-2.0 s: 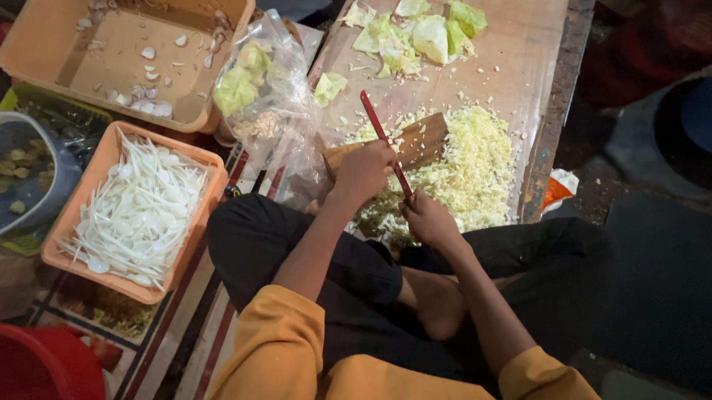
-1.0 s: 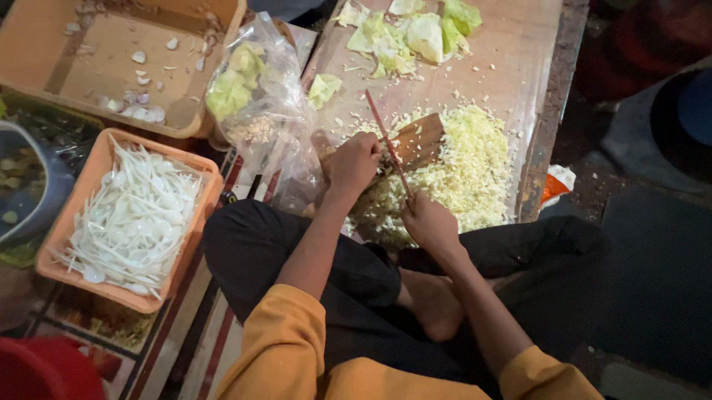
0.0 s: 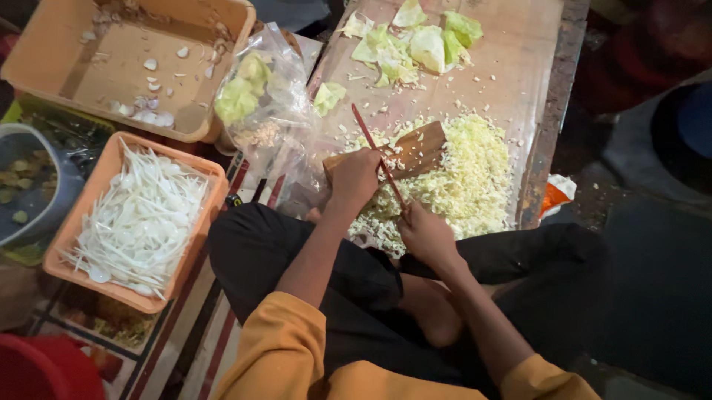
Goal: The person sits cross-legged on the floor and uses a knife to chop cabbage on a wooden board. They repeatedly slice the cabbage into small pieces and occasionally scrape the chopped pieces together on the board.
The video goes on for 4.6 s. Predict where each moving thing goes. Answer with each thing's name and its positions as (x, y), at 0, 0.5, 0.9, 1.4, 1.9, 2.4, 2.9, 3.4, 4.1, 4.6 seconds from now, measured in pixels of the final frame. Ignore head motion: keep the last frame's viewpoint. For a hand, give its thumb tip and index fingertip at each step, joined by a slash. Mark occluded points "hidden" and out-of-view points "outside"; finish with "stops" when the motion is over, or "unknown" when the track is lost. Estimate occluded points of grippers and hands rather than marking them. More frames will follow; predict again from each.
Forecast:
long red-bladed knife: (382, 163) (404, 157) (427, 141) (431, 144) (447, 165) (455, 132) (455, 97) (408, 142) (454, 180) (451, 169)
pale green cabbage leaf: (408, 13) (408, 13) (408, 13) (408, 13) (408, 13) (408, 13) (408, 13) (418, 10) (431, 6) (430, 75)
left hand: (373, 166)/(375, 165) (392, 189)/(378, 189) (397, 212)/(418, 231) (408, 208)/(423, 232) (415, 222)/(432, 249) (420, 216)/(433, 241) (379, 197)/(385, 196) (363, 167)/(365, 164) (420, 29)/(424, 11) (413, 88)/(417, 88)
right hand: (399, 219)/(411, 213) (411, 217)/(418, 227) (462, 235)/(489, 204) outside outside/(645, 384) (532, 215)/(526, 187) (422, 186)/(420, 174) (407, 203)/(410, 204) (437, 228)/(433, 226) (435, 214)/(430, 216)

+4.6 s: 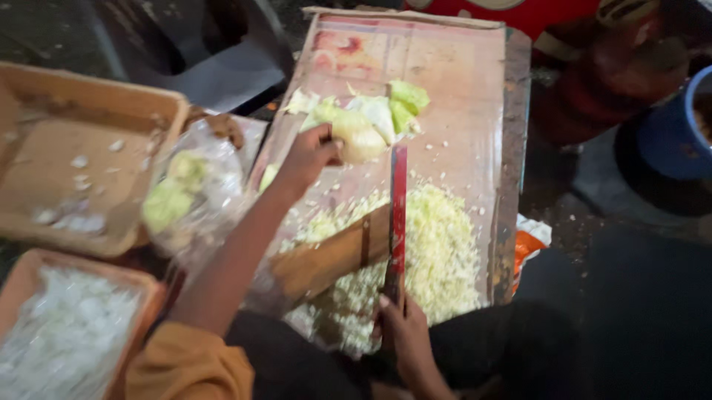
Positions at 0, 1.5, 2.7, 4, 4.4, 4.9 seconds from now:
long red-bladed knife: (397, 236) (354, 239) (354, 241) (327, 274) (327, 262) (320, 253)
pale green cabbage leaf: (356, 136) (334, 248) (322, 252) (331, 257) stops
left hand: (340, 144)/(346, 141) (328, 268)/(324, 255) (328, 260)/(311, 245) (311, 258)/(315, 255) (314, 263)/(317, 260) (314, 268)/(318, 264)
right hand: (383, 299)/(379, 294) (354, 304)/(353, 297) (354, 305)/(355, 294) (349, 350)/(359, 332) (348, 346)/(359, 334) (339, 318)/(350, 306)

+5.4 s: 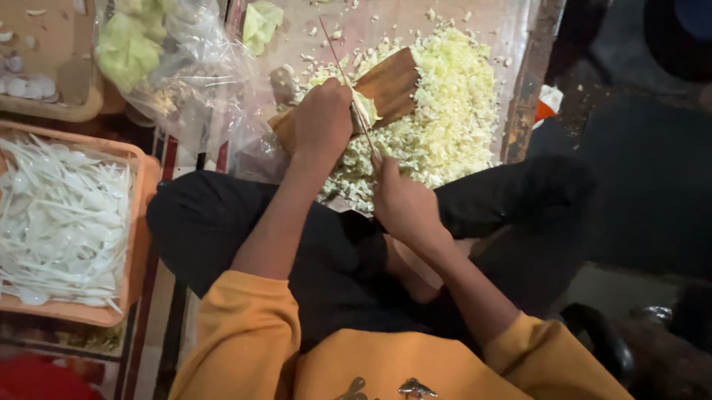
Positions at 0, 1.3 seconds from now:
long red-bladed knife: (355, 102) (357, 127)
right hand: (376, 181)/(385, 167) (382, 200)/(395, 184)

